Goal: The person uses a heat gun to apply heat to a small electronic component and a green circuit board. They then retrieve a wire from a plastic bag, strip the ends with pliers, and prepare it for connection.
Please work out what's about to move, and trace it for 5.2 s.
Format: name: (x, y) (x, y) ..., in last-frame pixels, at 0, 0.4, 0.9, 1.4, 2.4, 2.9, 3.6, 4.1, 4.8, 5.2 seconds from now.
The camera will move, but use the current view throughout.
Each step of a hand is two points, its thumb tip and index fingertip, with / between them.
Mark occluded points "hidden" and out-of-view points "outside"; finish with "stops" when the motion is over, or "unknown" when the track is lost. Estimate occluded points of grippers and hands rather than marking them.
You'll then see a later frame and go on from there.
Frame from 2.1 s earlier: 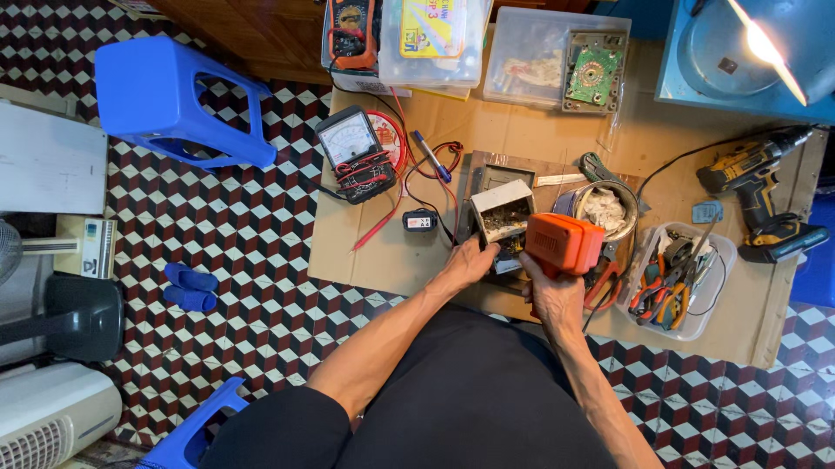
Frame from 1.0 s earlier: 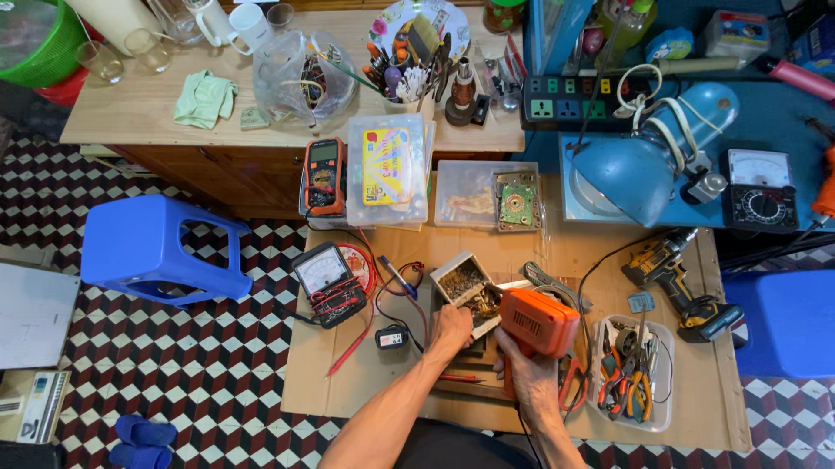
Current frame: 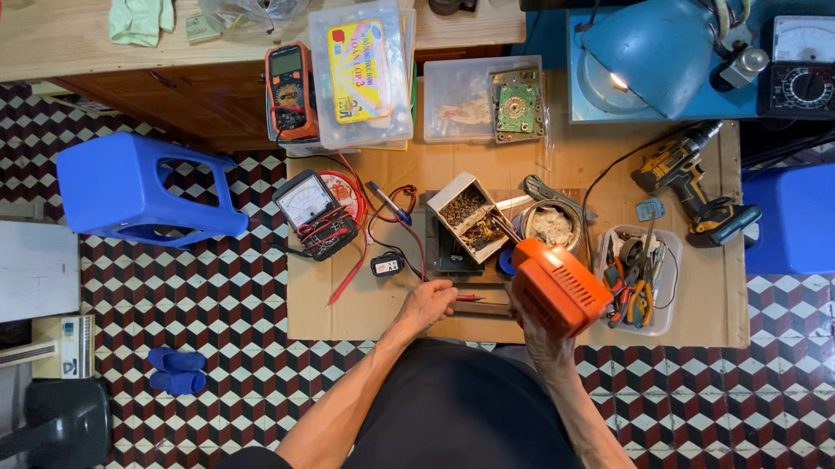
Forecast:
orange soldering gun: (558, 287) (543, 319) (504, 308) (489, 305) (614, 299) (629, 328) (621, 300) (618, 301) (574, 301) (562, 294)
blue solder spool: (509, 261) (509, 261) (509, 261) (509, 261) (509, 261) (516, 260) (478, 336) (465, 282) (432, 257) (424, 258)
left hand: (453, 291)/(451, 285) (466, 297)/(458, 286) (460, 307)/(461, 299) (454, 294)/(450, 295) (435, 300)/(438, 292) (526, 275)/(504, 250) (481, 303)/(490, 315) (471, 231)/(482, 256) (462, 270)/(462, 259) (481, 300)/(474, 262)
right hand: (515, 301)/(505, 276) (512, 306)/(517, 275) (498, 314)/(507, 287) (479, 322)/(501, 295) (557, 307)/(566, 297) (576, 335)/(580, 316) (578, 321)/(566, 295) (559, 316)/(560, 290) (537, 314)/(562, 286) (528, 320)/(519, 296)

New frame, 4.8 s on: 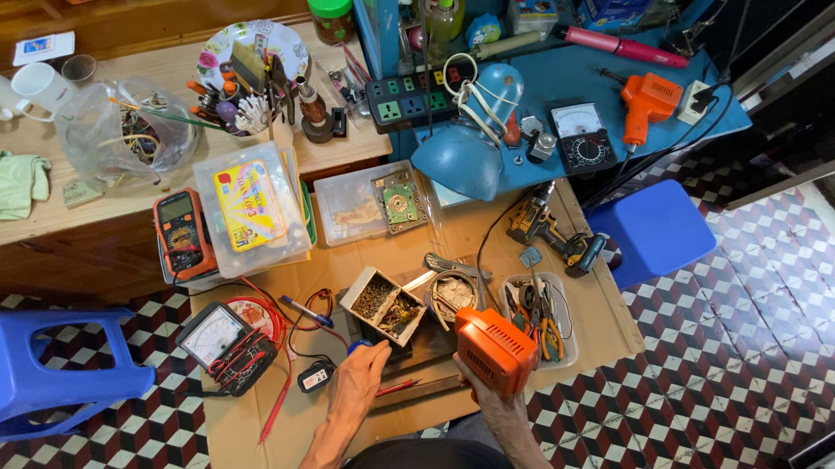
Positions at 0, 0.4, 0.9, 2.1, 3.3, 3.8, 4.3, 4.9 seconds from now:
orange soldering gun: (494, 350) (484, 347) (522, 342) (458, 301) hidden (464, 270) stops
two-compartment box of small metal parts: (384, 306) (384, 306) (384, 306) (384, 306) (384, 306) (384, 306) (384, 306) (393, 286)
left hand: (385, 353)/(383, 342) (413, 376)/(397, 341) (413, 391)/(406, 358) (435, 368)/(437, 350) (538, 248)/(533, 240) (554, 243)/(552, 237) (489, 261)/(483, 250) (391, 301)/(389, 304)
right hand: (467, 374)/(479, 340) (462, 383)/(446, 361) (504, 371)/(487, 352) (486, 318)/(483, 280) outside outside unknown

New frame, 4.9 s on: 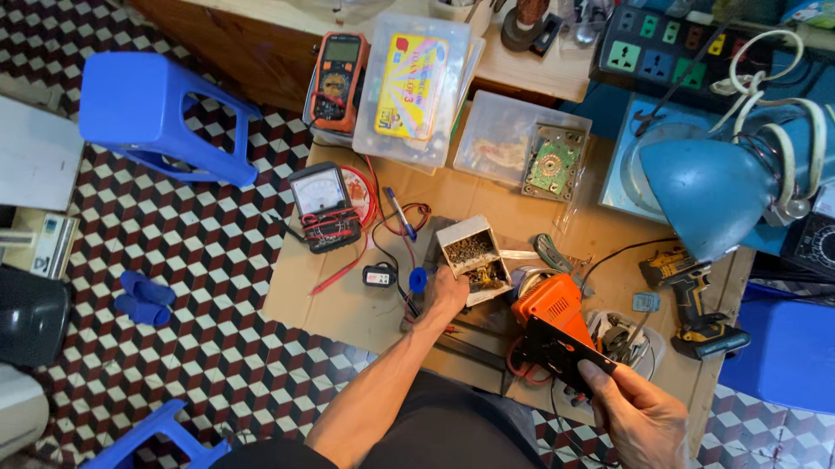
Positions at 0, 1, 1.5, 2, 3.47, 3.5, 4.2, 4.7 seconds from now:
orange soldering gun: (555, 307) (555, 307) (551, 323) (588, 379) (591, 411) (592, 411) (592, 415) (580, 403)
two-compartment box of small metal parts: (474, 261) (493, 152) stops
blue solder spool: (419, 280) (419, 280) (419, 280) (419, 280) (419, 280) (419, 280) (424, 314) (484, 328)
square metal plate with solder residue: (564, 354) (537, 341) (488, 302) (527, 313) (544, 317) stops
left hand: (462, 274)/(459, 273) (500, 198)/(496, 182) (464, 276)/(467, 285) (503, 284)/(503, 286) (375, 283)/(384, 271) (375, 293)/(385, 276) (436, 310)/(443, 301) (511, 326)/(510, 310)
right hand: (591, 370)/(585, 362) (561, 349)/(549, 374) (565, 366)/(600, 332) (583, 405)/(615, 390) (544, 393)/(555, 387) (543, 393)/(554, 387) (543, 398)/(559, 387) (536, 389)/(543, 382)

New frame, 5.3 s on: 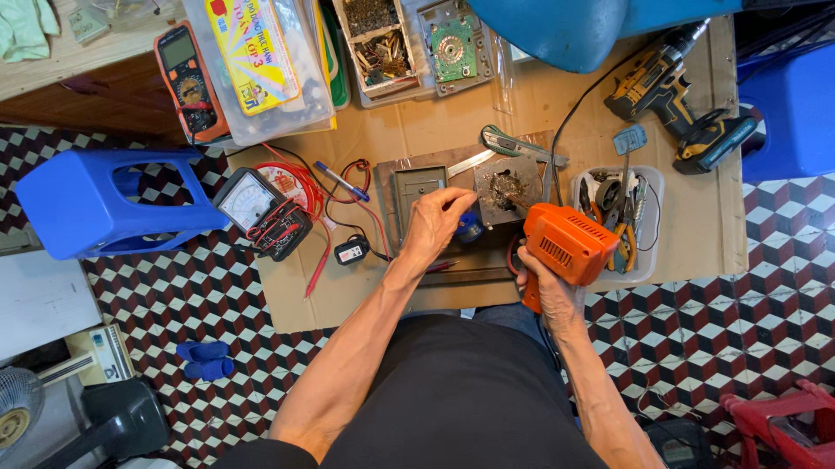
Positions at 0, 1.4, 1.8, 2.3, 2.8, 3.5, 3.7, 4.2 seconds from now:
right hand: (522, 253)/(532, 238) (522, 257)/(525, 250) (523, 258)/(527, 251) (525, 258)/(528, 250) (524, 257)/(528, 248) (524, 258)/(526, 250) stops

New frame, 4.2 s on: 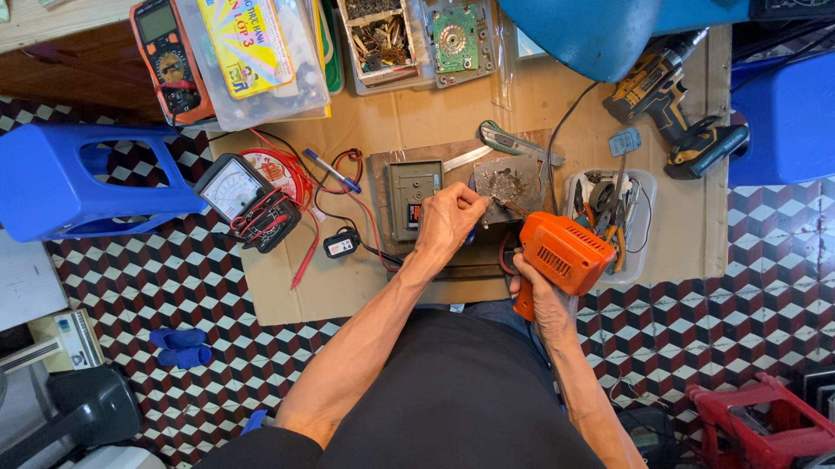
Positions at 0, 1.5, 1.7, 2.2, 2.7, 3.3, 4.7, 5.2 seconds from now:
orange soldering gun: (566, 253) (568, 250) (569, 262) (568, 303) (577, 301) (595, 275) (646, 267) (637, 274)
square metal plate with solder residue: (508, 188) (508, 188) (508, 188) (508, 188) (508, 188) (508, 188) (494, 172) (477, 177)
left hand: (485, 200)/(476, 206) (410, 208)/(395, 194) (405, 229)/(386, 212) (402, 240)/(382, 225) (403, 241)/(382, 226) (419, 211)/(401, 191) (478, 193)/(477, 195) (463, 199)/(458, 194)
right hand: (518, 261)/(520, 254) (519, 258)/(524, 249) (527, 276)/(534, 261) (543, 295)/(549, 281) (557, 314)/(558, 303) (576, 298)/(552, 278) (582, 263)/(582, 261) (573, 271)/(583, 257)

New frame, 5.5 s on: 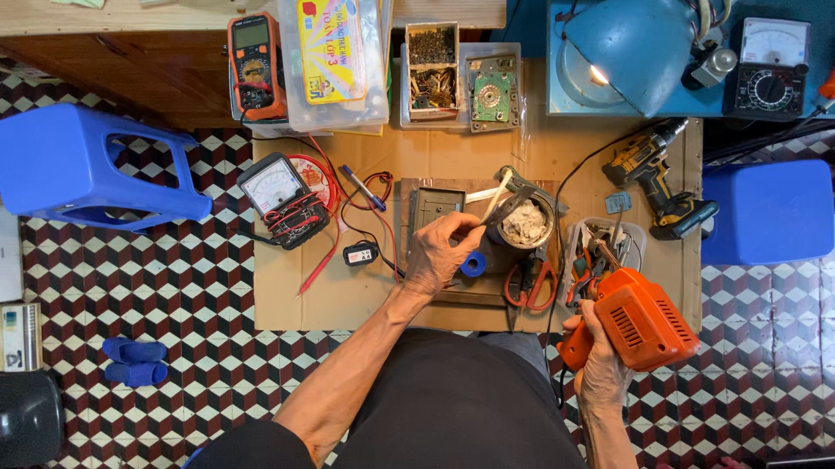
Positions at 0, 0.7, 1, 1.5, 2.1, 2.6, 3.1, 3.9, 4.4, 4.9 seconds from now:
orange soldering gun: (639, 320) (647, 349) (647, 343) (631, 317) (630, 329) (632, 329) (612, 309) (662, 272) (649, 272) (620, 272)
square metal plate with solder residue: (502, 215) (527, 233) (520, 229) (393, 199) (391, 193) (521, 218) (523, 223) (523, 211) stops
short pale yellow wire: (497, 195) (454, 195) (441, 195) (421, 195) (375, 166) (386, 158) stops
left hand: (480, 232)/(474, 225) (496, 234)/(499, 239) (480, 230)/(485, 231) (371, 205)/(375, 202) (370, 198)/(364, 200) (483, 225)/(485, 226) (496, 243)/(494, 243) (396, 240)/(399, 236) (372, 265)/(367, 259) (404, 218)/(404, 209)
right hand: (586, 310)/(589, 304) (593, 330)/(596, 323) (594, 325)/(604, 316) (580, 306)/(591, 295) (577, 315)/(586, 307) (579, 317)/(589, 308) (566, 302)/(569, 302) (615, 283)/(622, 270) (599, 284)/(609, 271) (578, 287)/(571, 278)

